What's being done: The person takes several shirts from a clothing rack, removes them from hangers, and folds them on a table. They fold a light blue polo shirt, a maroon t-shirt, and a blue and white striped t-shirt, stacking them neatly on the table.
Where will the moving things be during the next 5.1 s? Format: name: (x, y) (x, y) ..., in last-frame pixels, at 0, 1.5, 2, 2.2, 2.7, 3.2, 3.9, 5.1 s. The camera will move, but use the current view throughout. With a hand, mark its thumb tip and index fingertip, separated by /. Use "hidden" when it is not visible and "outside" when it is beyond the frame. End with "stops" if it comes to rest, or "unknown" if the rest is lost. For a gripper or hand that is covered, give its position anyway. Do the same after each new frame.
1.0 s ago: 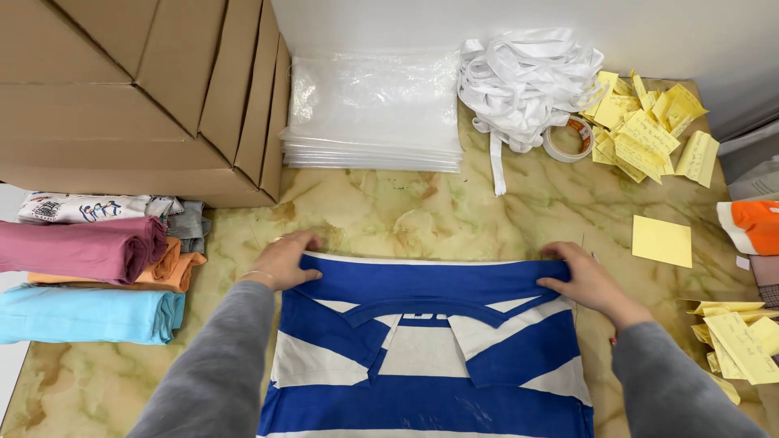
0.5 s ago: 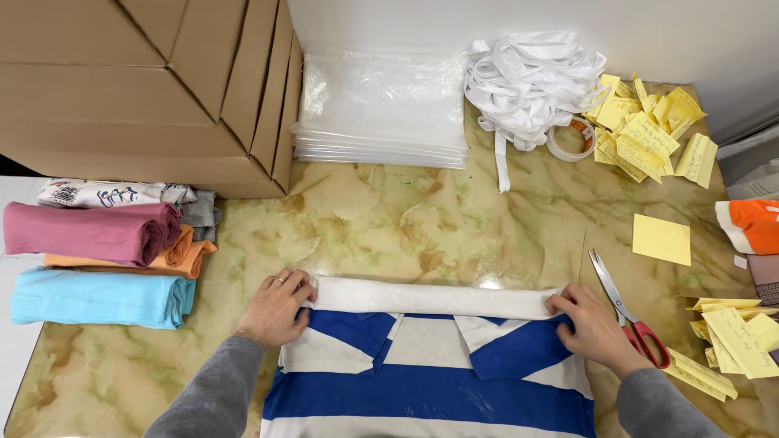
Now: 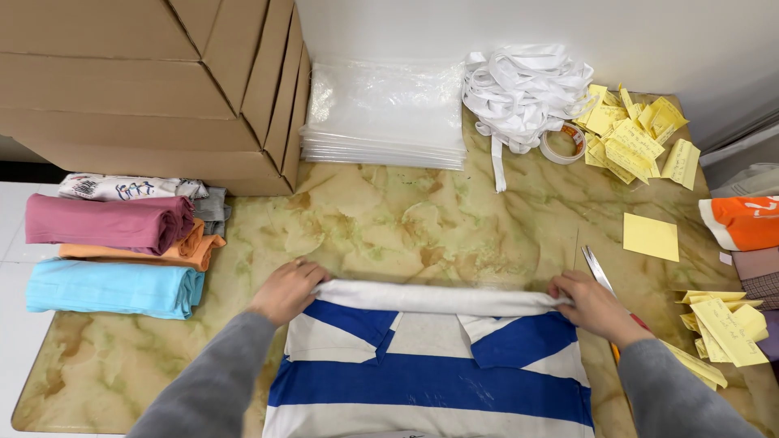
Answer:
blue and white striped t-shirt: (431, 363) (424, 391) (421, 401) (423, 401) (419, 401) (415, 396) (415, 407) (396, 358)
left hand: (316, 294)/(327, 281) (298, 356)/(305, 334) (293, 382)/(290, 372) (297, 387)/(301, 339) (294, 402)/(295, 370) (294, 362)/(298, 335) (293, 397)/(302, 359) (300, 387)/(301, 358)
right hand: (564, 306)/(554, 298) (547, 359)/(554, 341) (555, 395)/(555, 380) (547, 383)/(551, 323) (557, 407)/(552, 383) (541, 375)/(538, 344) (538, 408)/(537, 361) (542, 368)/(539, 347)

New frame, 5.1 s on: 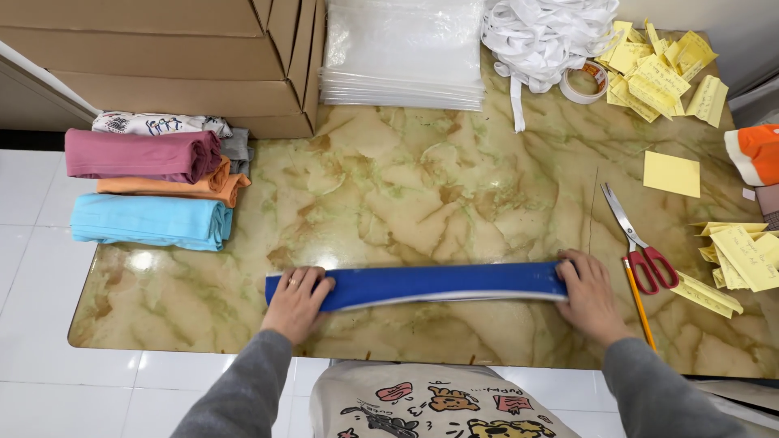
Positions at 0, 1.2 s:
blue and white striped t-shirt: (420, 285) (520, 264)
left hand: (330, 311)/(330, 283) (538, 289)/(556, 256)
right hand: (561, 294)/(559, 274) (494, 262)/(472, 262)

